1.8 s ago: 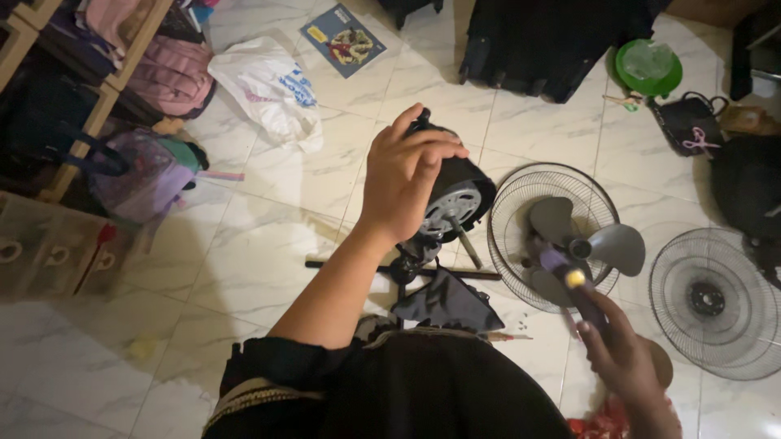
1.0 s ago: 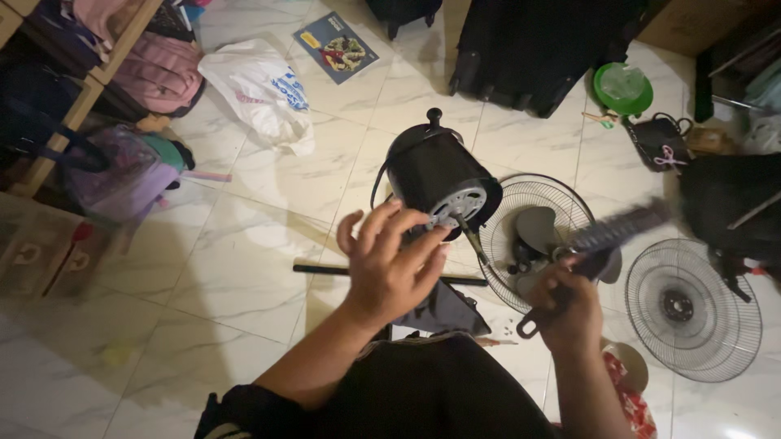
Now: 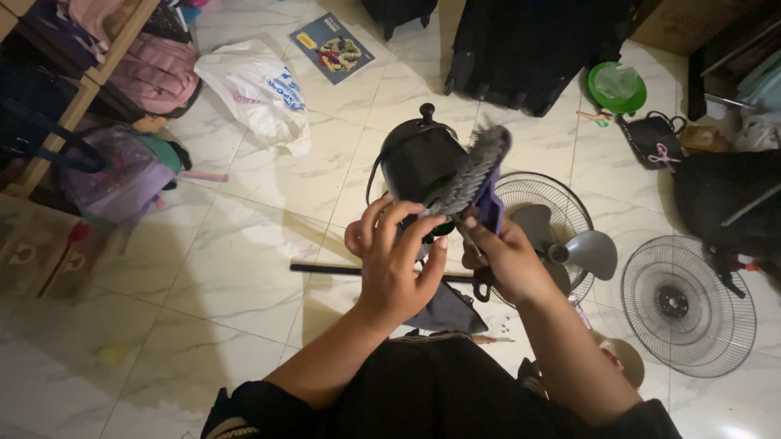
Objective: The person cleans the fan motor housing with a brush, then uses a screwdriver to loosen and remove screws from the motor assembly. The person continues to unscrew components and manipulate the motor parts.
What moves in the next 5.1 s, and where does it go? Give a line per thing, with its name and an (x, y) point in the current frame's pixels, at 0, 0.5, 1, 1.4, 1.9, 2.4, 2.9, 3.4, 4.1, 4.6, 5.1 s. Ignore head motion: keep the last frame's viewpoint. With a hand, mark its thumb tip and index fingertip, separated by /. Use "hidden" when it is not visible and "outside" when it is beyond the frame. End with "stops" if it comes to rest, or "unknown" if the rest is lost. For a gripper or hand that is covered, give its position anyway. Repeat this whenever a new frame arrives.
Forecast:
purple cleaning brush: (478, 185) (586, 214) (510, 197) (508, 196) (529, 205) (524, 208) (516, 204) (500, 197) (521, 204) (544, 279) (486, 266)
left hand: (443, 241)/(438, 222) (447, 243)/(446, 230) (442, 234)/(443, 226) (440, 234)/(440, 231) (432, 243)/(434, 237) (440, 240)/(445, 227) (441, 234)/(439, 231) (440, 221)/(438, 218) (425, 242)/(430, 227) (498, 332)/(497, 303) (495, 297)/(489, 290)
right hand: (469, 221)/(467, 232) (534, 248)/(527, 250) (471, 234)/(460, 222) (468, 227)/(460, 227) (489, 241)/(473, 242) (482, 243)/(469, 244) (477, 239)/(466, 237) (469, 233)/(469, 236) (488, 242)/(479, 240) (534, 292)/(531, 289) (505, 320)/(485, 314)

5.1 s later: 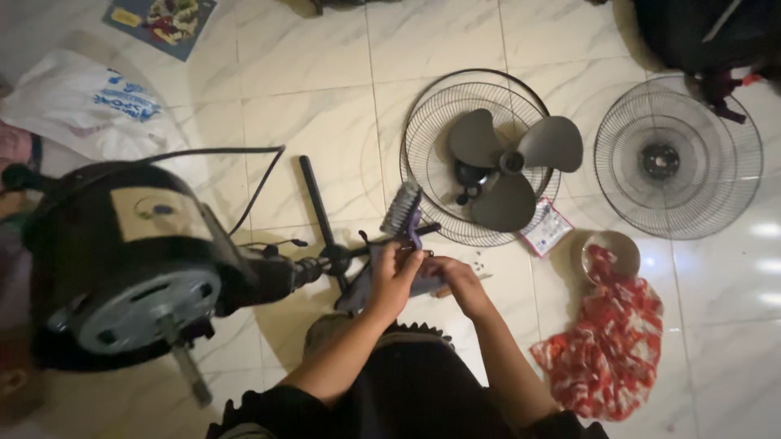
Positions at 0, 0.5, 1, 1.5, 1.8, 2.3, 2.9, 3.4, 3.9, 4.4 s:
purple cleaning brush: (405, 217) (396, 219) (395, 229) (408, 244) (397, 260) stops
amber-handled screwdriver: (443, 291) (454, 275) (473, 265) (451, 226) (411, 233) (317, 380) outside outside (213, 404) (228, 426)
metal screwdriver shaft with red collar: (480, 278) (482, 263) (486, 255) (503, 230) (475, 226) (491, 257) outside (288, 399) (459, 354) (348, 389)
left hand: (419, 253)/(414, 245) (412, 252)/(396, 234) (410, 260)/(394, 240) (415, 248)/(387, 226) (389, 252)/(392, 223) (270, 428)/(280, 406) outside outside outside/(153, 420) outside
right hand: (446, 266)/(426, 264) (453, 248)/(451, 257) (471, 238)/(476, 242) (472, 237)/(473, 228) (447, 239)/(466, 225) (532, 264)/(510, 243) outside (354, 433)/(288, 423) (417, 394)/(444, 366) (328, 413)/(256, 374)

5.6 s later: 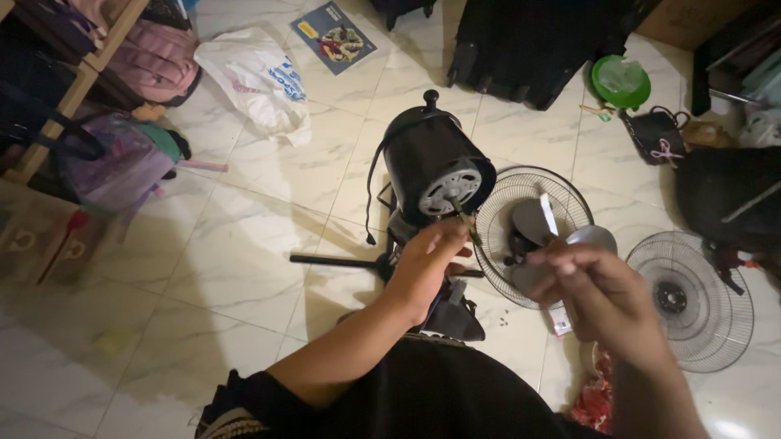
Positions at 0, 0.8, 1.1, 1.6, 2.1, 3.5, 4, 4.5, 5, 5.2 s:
amber-handled screwdriver: (574, 268) (673, 279) (659, 209) (627, 211) (628, 166) (615, 146) (614, 154) (621, 153) (623, 159) (628, 154)
metal screwdriver shaft with red collar: (549, 219) (543, 246) (510, 220) (493, 220) (487, 217) (489, 223) (483, 215) (486, 213) (489, 211) (493, 215)
left hand: (459, 229)/(473, 226) (462, 236)/(474, 227) (475, 241)/(484, 236) (483, 244)/(489, 236) (484, 244)/(492, 238) (490, 251)/(495, 245) (487, 244)/(491, 240) stops
right hand: (565, 270)/(550, 249) (597, 249)/(555, 242) (565, 191)/(539, 213) (537, 203)/(525, 224) (547, 170)/(532, 214) (575, 160)/(529, 214) (569, 167)/(521, 211) (571, 166)/(529, 213) (569, 166)/(520, 211) (581, 160)/(533, 209)

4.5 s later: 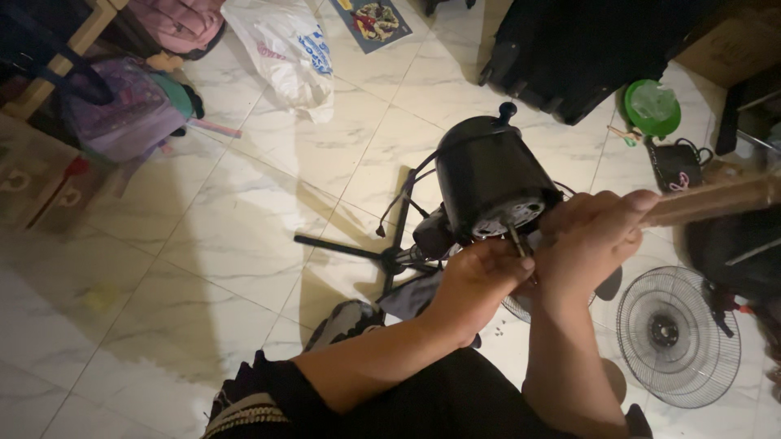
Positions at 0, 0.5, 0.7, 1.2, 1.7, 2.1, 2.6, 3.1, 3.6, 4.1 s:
amber-handled screwdriver: (710, 200) (717, 208) (726, 204) (721, 209) (727, 212) (700, 206) (710, 207) (710, 209) (710, 221) (771, 280)
metal screwdriver shaft with red collar: (543, 237) (547, 236) (551, 241) (550, 236) (554, 255) (543, 248) (549, 250) (547, 246) (548, 240) (590, 239)
left hand: (527, 265)/(532, 263) (528, 264)/(534, 261) (531, 267)/(536, 264) (527, 267)/(535, 259) (523, 269)/(531, 264) (521, 266)/(530, 260) (522, 269)/(532, 266) (521, 270)/(531, 267) (520, 268)/(529, 264) (506, 269)/(506, 255)
right hand: (649, 203)/(585, 244) (653, 205)/(579, 241) (670, 202)/(596, 242) (666, 207)/(590, 236) (667, 214)/(599, 250) (656, 215)/(582, 242) (656, 211)/(585, 248) (654, 209)/(584, 244) (655, 216)/(580, 245) (720, 257)/(630, 262)

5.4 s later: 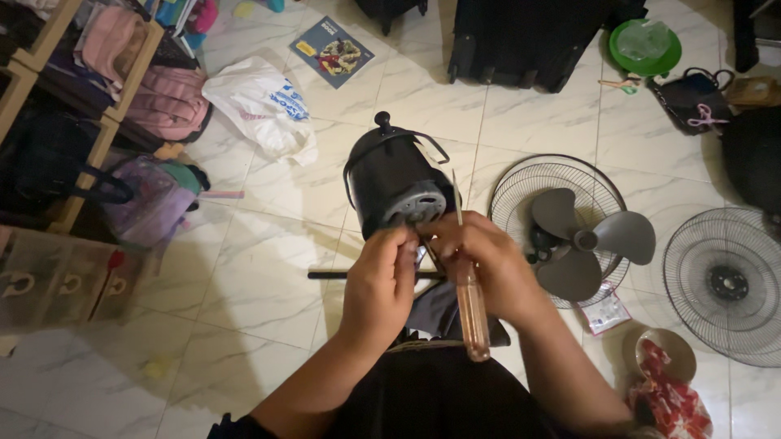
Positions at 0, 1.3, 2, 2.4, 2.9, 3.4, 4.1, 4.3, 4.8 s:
amber-handled screwdriver: (471, 311) (491, 329) (604, 389) (577, 396) (570, 311) (543, 243) (589, 336) (585, 345) (606, 344)
metal screwdriver shaft with red collar: (460, 219) (490, 233) (563, 271) (606, 287) (588, 239) (562, 242) (521, 246) (528, 255) (580, 242)
left hand: (411, 246)/(410, 232) (428, 287)/(424, 280) (472, 312)/(463, 291) (506, 311)/(506, 281) (512, 320)/(514, 275) (446, 313)/(451, 291) (424, 293)/(425, 263) (427, 291)/(426, 261) (422, 292)/(423, 268)
right hand: (449, 261)/(451, 250) (468, 284)/(478, 276) (528, 310)/(563, 315) (536, 317)/(578, 329) (540, 256)/(567, 261) (556, 208)/(552, 213) (552, 279)/(523, 260) (534, 284)/(523, 275) (581, 285)/(560, 260)

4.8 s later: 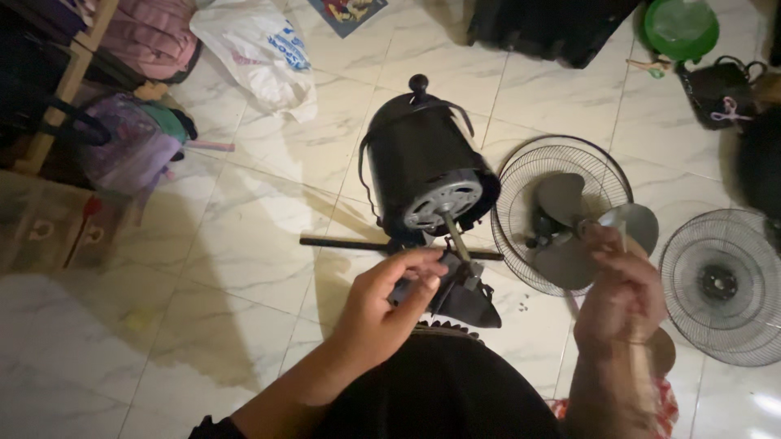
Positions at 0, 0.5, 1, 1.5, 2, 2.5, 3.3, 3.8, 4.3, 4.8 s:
amber-handled screwdriver: (637, 360) (606, 373) (505, 346) (509, 354) (521, 383) (615, 397) (633, 374) (565, 379) (521, 315) (508, 300)
metal screwdriver shaft with red collar: (624, 244) (599, 258) (544, 245) (542, 246) (559, 273) (648, 324) (575, 301) (541, 292) (494, 244) (494, 224)
left hand: (437, 281)/(440, 253) (429, 297)/(429, 278) (435, 301)/(434, 285) (422, 299)/(421, 285) (424, 300)/(424, 288) (441, 303)/(439, 291) (402, 281)/(405, 270) (331, 239)/(324, 219) (332, 246)/(321, 226) (349, 257)/(342, 240)
right hand: (618, 292)/(595, 261) (580, 290)/(580, 275) (473, 257)/(513, 263) (478, 254)/(513, 266) (485, 290)/(521, 306) (543, 337)/(577, 342) (554, 282)/(553, 286) (514, 305)/(521, 293) (463, 259)/(476, 252) (461, 234)/(483, 234)

